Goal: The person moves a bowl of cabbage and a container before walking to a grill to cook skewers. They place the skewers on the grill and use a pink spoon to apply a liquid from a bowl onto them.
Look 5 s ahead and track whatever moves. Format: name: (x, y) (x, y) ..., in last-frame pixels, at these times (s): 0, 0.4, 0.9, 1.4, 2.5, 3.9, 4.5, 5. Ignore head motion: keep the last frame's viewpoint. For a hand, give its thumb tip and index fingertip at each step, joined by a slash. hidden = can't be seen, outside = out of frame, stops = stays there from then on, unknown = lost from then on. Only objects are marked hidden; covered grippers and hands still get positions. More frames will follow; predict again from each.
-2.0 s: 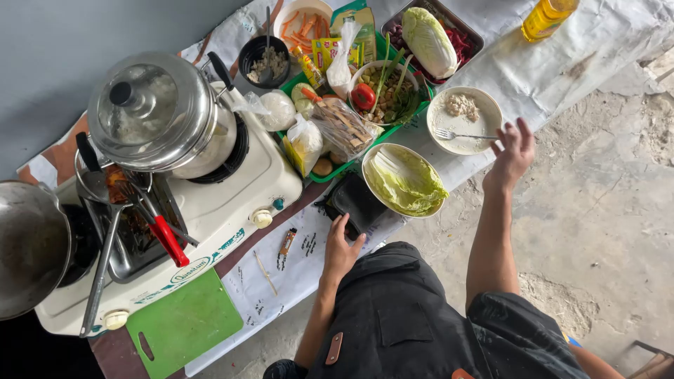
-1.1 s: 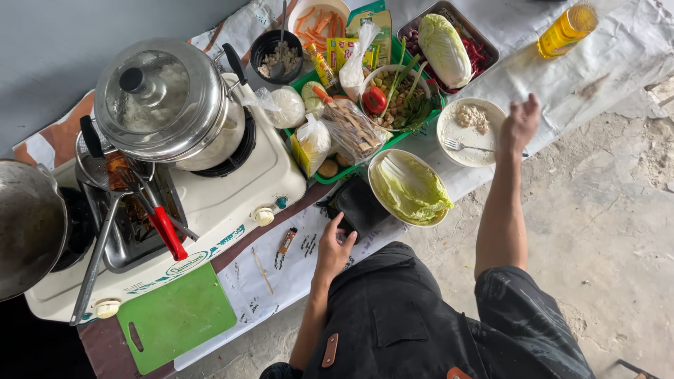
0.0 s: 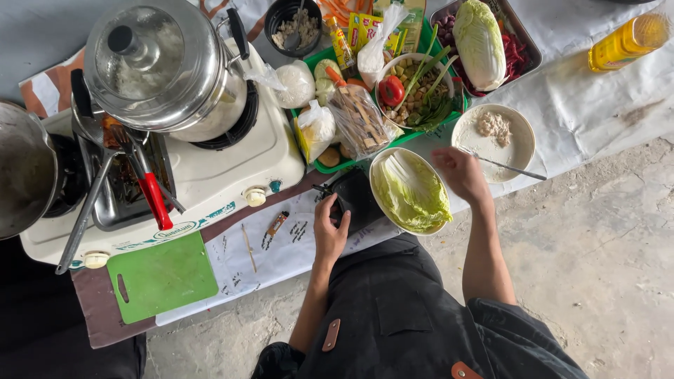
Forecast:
bowl of cabbage leaves: (410, 191) (403, 189) (412, 205) (410, 214) (411, 194) (374, 192) (379, 205) (391, 195)
black square container: (354, 198) (351, 196) (359, 210) (357, 222) (364, 203) (329, 206) (335, 226) (340, 225)
left hand: (348, 211)/(335, 193) (350, 211)/(341, 192) (353, 229)/(347, 211) (367, 253)/(364, 233) (368, 211)/(363, 195) (324, 207)/(299, 196) (327, 225)/(302, 213) (323, 228)/(297, 213)
right hand: (437, 161)/(435, 152) (422, 174)/(428, 162) (435, 190)/(440, 179) (434, 234)/(446, 217) (426, 244)/(442, 229) (413, 249)/(424, 229) (413, 262)/(424, 242) (411, 252)/(425, 235)

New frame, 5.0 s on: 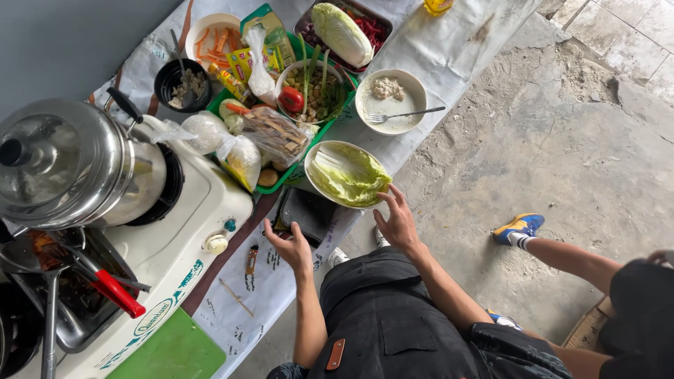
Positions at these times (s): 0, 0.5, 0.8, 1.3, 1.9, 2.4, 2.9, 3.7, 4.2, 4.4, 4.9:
bowl of cabbage leaves: (348, 175) (354, 162) (354, 162) (354, 162) (354, 162) hidden hidden hidden hidden hidden hidden
left hand: (293, 223)/(265, 219) (296, 236)/(270, 232) (270, 269)/(250, 266) outside outside outside outside outside outside outside outside
right hand: (374, 212)/(379, 193) (369, 202)/(374, 183) (333, 214)/(329, 197) (289, 341)/(270, 336) outside outside outside outside outside outside outside

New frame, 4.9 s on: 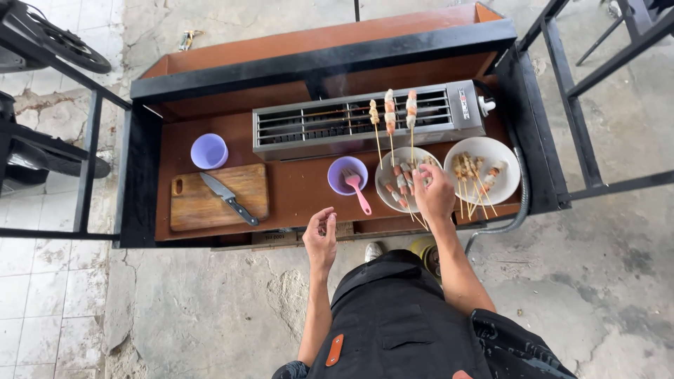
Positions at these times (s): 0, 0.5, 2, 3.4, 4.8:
skewer with white bottom piece: (411, 109) (408, 96) (340, 103) (340, 107) (345, 109)
left hand: (333, 216)/(331, 209) (321, 197)/(321, 191) (298, 180)/(300, 176) (288, 168)/(291, 165) (315, 168)/(317, 165)
right hand: (415, 172)/(422, 165) (411, 152)/(418, 149) (360, 155)/(363, 153) (358, 152)/(363, 152) (357, 149)/(362, 149)

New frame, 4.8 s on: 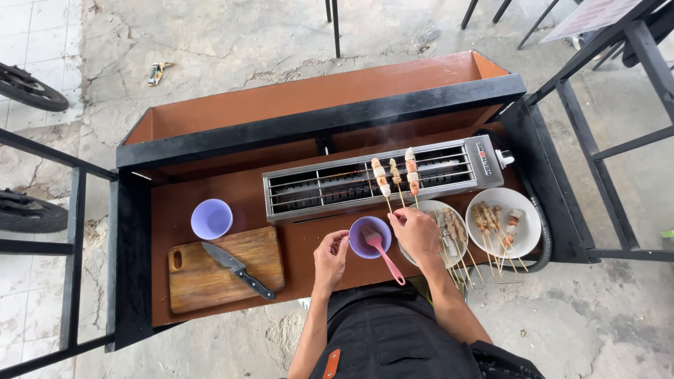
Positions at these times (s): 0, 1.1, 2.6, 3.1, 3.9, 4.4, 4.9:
skewer with orange bottom piece: (412, 172) (412, 172) (402, 166) (399, 167) stops
left hand: (346, 237)/(347, 232) (323, 237)/(324, 231) (325, 234)/(326, 229) (329, 235)/(329, 229) stops
right hand: (391, 215)/(396, 213) (396, 211)/(401, 213) (397, 204)/(402, 204) (406, 202)/(411, 204) stops

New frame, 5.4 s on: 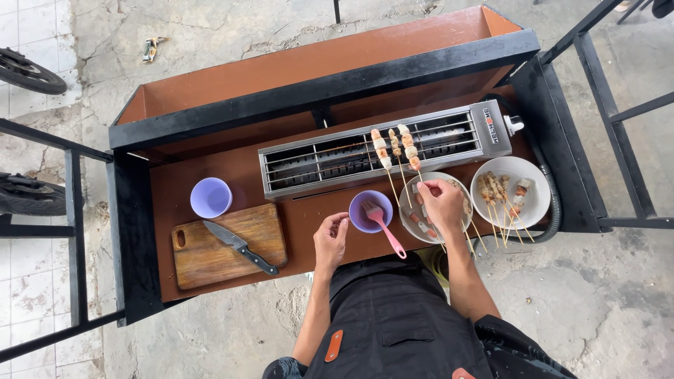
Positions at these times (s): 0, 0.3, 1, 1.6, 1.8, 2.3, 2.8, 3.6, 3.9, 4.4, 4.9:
left hand: (345, 219)/(346, 214) (350, 218)/(351, 213) (369, 213)/(370, 206) (387, 210)/(387, 202) (387, 214)/(388, 207) (385, 216)/(386, 209) (379, 218)/(380, 210) (359, 219)/(360, 212) stops
right hand: (420, 184)/(422, 186) (422, 182)/(424, 182) (394, 191)/(399, 191) (397, 190)/(399, 189) (396, 192)/(398, 190) (393, 193)/(396, 192) (392, 193)/(395, 194) stops

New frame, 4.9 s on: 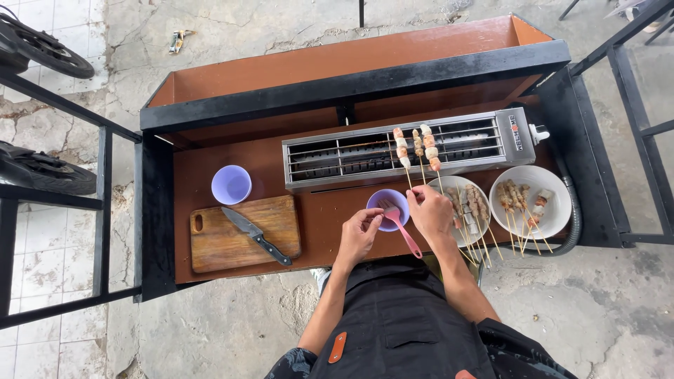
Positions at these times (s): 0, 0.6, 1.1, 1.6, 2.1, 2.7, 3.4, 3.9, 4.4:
left hand: (380, 216)/(382, 211) (381, 216)/(382, 210) (380, 216)/(381, 209) (379, 216)/(380, 209) (379, 216)/(380, 209) (375, 214)/(376, 208) (379, 213)/(379, 207) (388, 215)/(388, 209) (395, 216)/(396, 210)
right hand: (410, 192)/(413, 191) (410, 191)/(414, 193) (413, 190)/(410, 194) (413, 191)/(409, 195) (408, 195)/(406, 194) (413, 199)/(420, 188) (411, 204)/(419, 190) (438, 193)/(440, 187) (446, 193)/(450, 192)

